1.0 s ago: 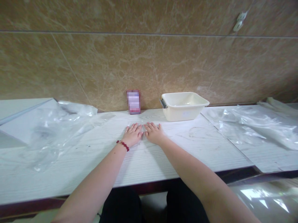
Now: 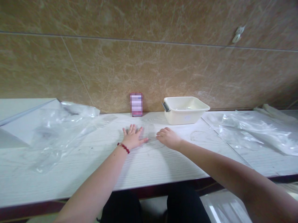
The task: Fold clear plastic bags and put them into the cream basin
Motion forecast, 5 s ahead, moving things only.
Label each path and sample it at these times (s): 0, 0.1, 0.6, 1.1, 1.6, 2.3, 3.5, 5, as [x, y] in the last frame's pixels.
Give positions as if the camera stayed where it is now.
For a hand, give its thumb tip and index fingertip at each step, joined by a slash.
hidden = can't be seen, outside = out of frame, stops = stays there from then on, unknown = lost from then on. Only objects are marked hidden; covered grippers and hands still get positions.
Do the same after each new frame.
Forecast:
clear plastic bag: [149, 133] [149, 132] [147, 127] [147, 131] [147, 130] [149, 131] stops
left hand: [148, 139]/[143, 128] [150, 142]/[146, 129] [140, 124]/[145, 122] [142, 129]/[144, 124] [141, 129]/[143, 126] [140, 126]/[142, 121] [140, 129]/[141, 121] [142, 129]/[143, 123]
right hand: [159, 139]/[158, 139] [159, 138]/[158, 138] [164, 112]/[154, 117] [151, 127]/[151, 129] [153, 128]/[153, 128] [158, 128]/[158, 129] [156, 123]/[153, 123] [155, 129]/[154, 128]

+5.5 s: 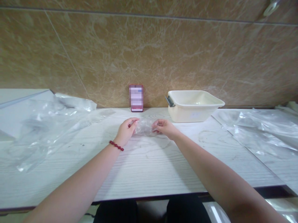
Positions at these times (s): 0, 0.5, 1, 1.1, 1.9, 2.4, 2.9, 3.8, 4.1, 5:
clear plastic bag: [146, 127] [148, 131] [146, 137] [146, 137] [147, 140] [146, 136] [149, 135] [147, 132] [145, 132] [199, 87]
left hand: [138, 122]/[139, 120] [139, 126]/[139, 125] [143, 131]/[146, 129] [144, 131]/[146, 129] [149, 136]/[155, 127] [145, 139]/[143, 128] [141, 132]/[141, 131] [144, 129]/[142, 122] [142, 124]/[138, 117] [141, 122]/[142, 121]
right hand: [151, 126]/[153, 127] [157, 132]/[157, 130] [147, 133]/[145, 128] [147, 134]/[145, 127] [147, 141]/[145, 131] [147, 141]/[149, 130] [156, 129]/[155, 126] [152, 129]/[152, 129] [149, 134]/[150, 134] [198, 91]/[200, 91]

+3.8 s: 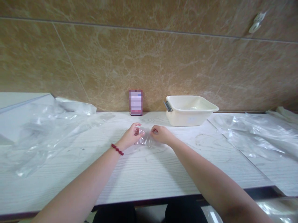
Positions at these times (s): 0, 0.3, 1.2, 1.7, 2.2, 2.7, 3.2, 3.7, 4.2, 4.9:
clear plastic bag: [146, 136] [145, 136] [195, 94] [185, 107] [183, 108] [181, 109] [185, 108] stops
left hand: [144, 133]/[141, 126] [142, 129]/[138, 122] [141, 126]/[141, 125] [142, 127]/[143, 126] [142, 127]/[143, 127] [142, 127]/[144, 128] [142, 127]/[143, 129] [141, 127]/[143, 129] [127, 123]/[128, 122] [56, 128]/[57, 124]
right hand: [151, 133]/[151, 133] [149, 138]/[150, 137] [194, 97]/[196, 97] [191, 112]/[193, 111] unknown

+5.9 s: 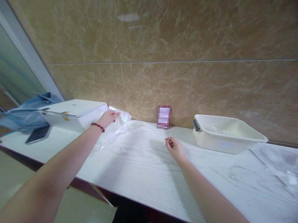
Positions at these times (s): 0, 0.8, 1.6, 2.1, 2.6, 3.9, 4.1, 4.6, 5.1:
clear plastic bag: [113, 126] [164, 142] [162, 149] [162, 152] [162, 159] [168, 141] [170, 140] [173, 137] [172, 134]
left hand: [121, 113]/[117, 119] [169, 145]/[166, 136] [155, 132]/[153, 134] [162, 147]/[160, 141] [156, 135]/[156, 135] [157, 125]/[154, 124] [167, 132]/[162, 126] [163, 134]/[162, 127] [158, 124]/[159, 119]
right hand: [167, 142]/[165, 141] [170, 143]/[169, 143] [176, 139]/[175, 140] [173, 144]/[168, 139] [174, 149]/[172, 146] [179, 132]/[178, 133] [180, 132]/[179, 134] [187, 125]/[183, 126] [181, 117]/[178, 117]

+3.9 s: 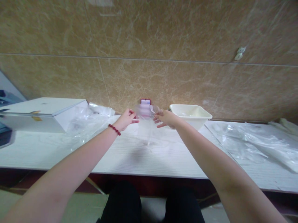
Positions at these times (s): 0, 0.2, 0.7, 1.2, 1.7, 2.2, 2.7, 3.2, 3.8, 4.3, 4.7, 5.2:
clear plastic bag: [147, 125] [148, 123] [150, 121] [151, 120] [150, 111] [148, 133] [147, 135] [146, 137] [150, 138] [146, 136] stops
left hand: [138, 114]/[135, 113] [145, 117]/[142, 114] [142, 120]/[142, 115] [139, 113]/[139, 110] [137, 108]/[139, 106] [138, 143]/[140, 144] [145, 149]/[146, 147] [152, 156]/[151, 143] [148, 138]/[148, 132] [137, 127]/[134, 123] [130, 135]/[128, 137] [136, 131]/[135, 133]
right hand: [154, 117]/[154, 117] [154, 116]/[154, 118] [159, 111]/[156, 112] [156, 106]/[154, 107] [157, 104]/[154, 106] [155, 144]/[150, 142] [155, 148]/[150, 142] [148, 135]/[146, 130] [156, 125]/[155, 120] [148, 141]/[151, 133] [144, 137]/[145, 135] [143, 143]/[139, 142]

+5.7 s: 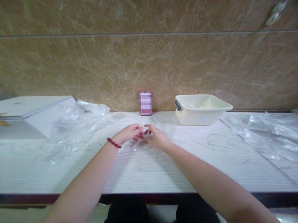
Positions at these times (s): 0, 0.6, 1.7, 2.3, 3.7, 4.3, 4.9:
clear plastic bag: [146, 141] [148, 142] [150, 141] [149, 142] [160, 133] [162, 132] [163, 133]
left hand: [144, 129]/[142, 132] [138, 145]/[141, 140] [140, 149]/[144, 139] [138, 151]/[142, 140] [162, 134]/[162, 134] [165, 126]/[162, 127] [157, 130]/[160, 129]
right hand: [147, 139]/[145, 127] [153, 140]/[148, 142] [153, 139]/[150, 138] [156, 142]/[154, 137] [169, 126]/[168, 122] [165, 130]/[163, 127] [172, 131]/[167, 130]

